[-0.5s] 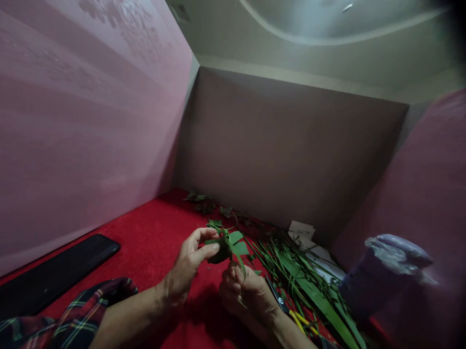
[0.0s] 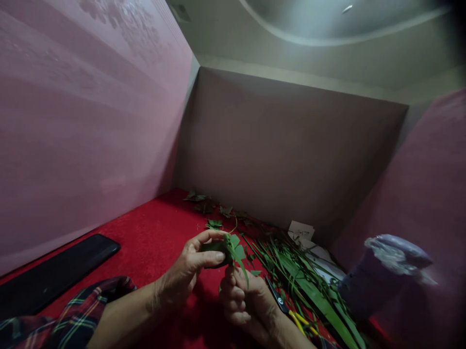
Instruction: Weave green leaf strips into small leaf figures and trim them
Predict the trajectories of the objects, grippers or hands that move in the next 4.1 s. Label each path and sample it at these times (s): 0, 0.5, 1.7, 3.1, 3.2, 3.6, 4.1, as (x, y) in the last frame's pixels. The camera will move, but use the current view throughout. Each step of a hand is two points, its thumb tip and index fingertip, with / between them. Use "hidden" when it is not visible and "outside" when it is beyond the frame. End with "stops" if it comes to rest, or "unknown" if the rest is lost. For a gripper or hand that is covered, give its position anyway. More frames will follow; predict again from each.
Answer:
partly woven green leaf figure with long stem: (228, 248) (226, 247) (214, 242) (219, 261) (220, 263) (223, 268) (223, 272)
left hand: (222, 255)/(227, 237) (229, 251)/(227, 236) (221, 240)/(217, 240) (226, 259)/(221, 255) (227, 263)/(223, 259) (228, 272)/(225, 267) (230, 271)/(227, 266)
right hand: (236, 278)/(236, 282) (235, 273)/(234, 279) (251, 257)/(246, 251) (244, 267)/(233, 262) (239, 268)/(230, 262) (235, 271)/(234, 277) (241, 266)/(240, 273)

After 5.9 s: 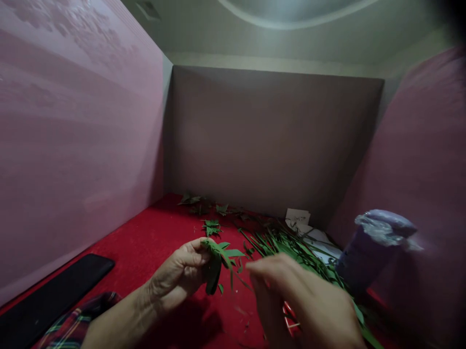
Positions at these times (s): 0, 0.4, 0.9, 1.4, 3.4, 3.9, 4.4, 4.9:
partly woven green leaf figure with long stem: (216, 258) (219, 264) (210, 248) (167, 212) (154, 203) (151, 202) (149, 201) (174, 212)
small spiky woven leaf figure: (212, 228) (212, 228) (212, 228) (212, 228) hidden (234, 208) (221, 215) (209, 223)
left hand: (214, 261)/(215, 246) (217, 269)/(223, 255) (208, 250)/(212, 238) (165, 215)/(163, 206) (151, 208)/(150, 195) unknown

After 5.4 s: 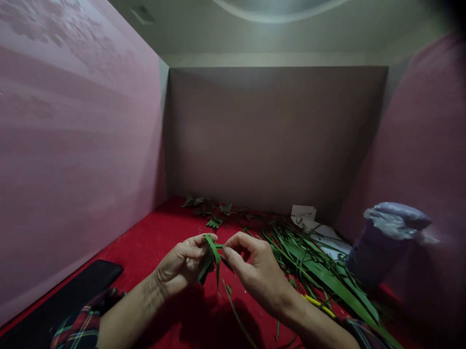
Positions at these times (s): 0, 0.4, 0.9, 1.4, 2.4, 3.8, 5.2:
partly woven green leaf figure with long stem: (210, 252) (209, 253) (212, 251) (220, 245) (222, 246) (226, 247) (226, 250)
left hand: (208, 253)/(214, 237) (210, 255)/(215, 237) (211, 252)/(215, 239) (216, 247)/(214, 246) (219, 261)/(222, 270) (221, 250)/(221, 258) (217, 252)/(221, 261)
right hand: (226, 248)/(227, 261) (222, 256)/(224, 263) (223, 261)/(226, 271) (233, 253)/(235, 262) (223, 260)/(226, 271) (251, 237)/(248, 244) (230, 251)/(232, 250)

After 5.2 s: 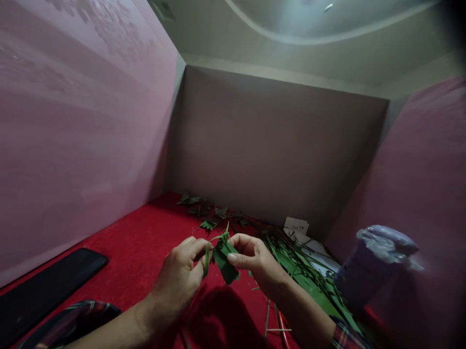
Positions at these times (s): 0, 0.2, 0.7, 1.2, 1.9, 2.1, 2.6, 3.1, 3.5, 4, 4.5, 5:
left hand: (213, 254)/(216, 264) (212, 255)/(218, 263) (213, 250)/(215, 259) (214, 256)/(220, 256) (219, 250)/(218, 255) (219, 252)/(221, 256) (218, 253)/(222, 255) (219, 257)/(225, 259) (221, 260)/(230, 257) (218, 262)/(226, 259) (221, 263)/(227, 261) (220, 260)/(225, 264)
right hand: (228, 254)/(229, 253) (225, 252)/(229, 257) (223, 247)/(226, 253) (227, 247)/(227, 253) (228, 249)/(228, 252) (228, 247)/(227, 250) (228, 250)/(225, 247) (225, 255)/(222, 253) (226, 257)/(222, 256) (226, 259)/(224, 257) (223, 262)/(219, 259) (223, 260)/(218, 255)

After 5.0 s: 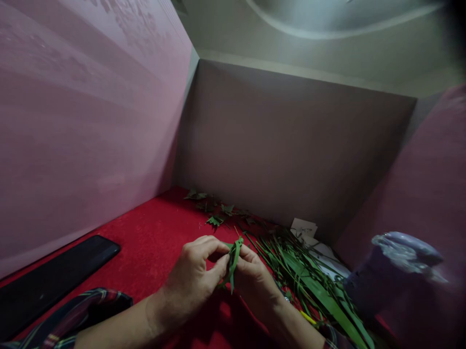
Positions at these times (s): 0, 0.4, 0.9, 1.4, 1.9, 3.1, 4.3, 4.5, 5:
partly woven green leaf figure with long stem: (234, 255) (229, 253) (229, 255) (228, 256) (223, 250) (223, 250) (219, 258) stops
left hand: (231, 256)/(236, 259) (234, 253)/(235, 257) (237, 251)/(229, 263) (238, 257)/(229, 265) (222, 253)/(220, 262) (218, 246)/(216, 251) (227, 248)/(218, 251) stops
right hand: (233, 255)/(228, 251) (231, 254)/(231, 257) (234, 250)/(231, 255) (233, 251)/(229, 258) (233, 259)/(228, 255) (232, 259)/(229, 265) (227, 263)/(225, 274) (227, 263)/(225, 274) (227, 259)/(223, 271)

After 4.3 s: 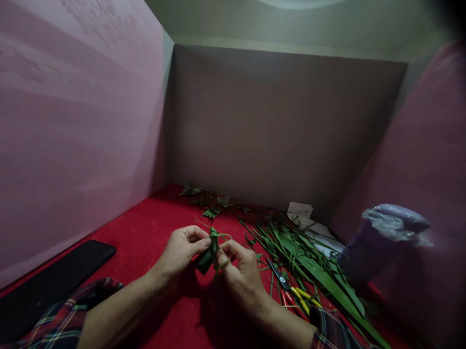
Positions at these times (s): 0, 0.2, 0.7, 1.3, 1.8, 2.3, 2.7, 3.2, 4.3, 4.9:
partly woven green leaf figure with long stem: (210, 249) (209, 249) (211, 246) (211, 247) (210, 242) (207, 240) (208, 240) stops
left hand: (217, 239)/(209, 243) (217, 239)/(209, 243) (218, 240)/(210, 244) (218, 240)/(211, 246) (216, 237)/(214, 239) (210, 232)/(209, 236) (211, 231)/(207, 236) (213, 234)/(209, 239) stops
right hand: (219, 253)/(218, 264) (220, 253)/(218, 264) (219, 250)/(217, 261) (219, 251)/(219, 263) (237, 244)/(230, 247) (244, 245)/(237, 238) (243, 246)/(238, 238) (240, 245)/(236, 237) (236, 248)/(233, 237) (234, 251)/(232, 238)

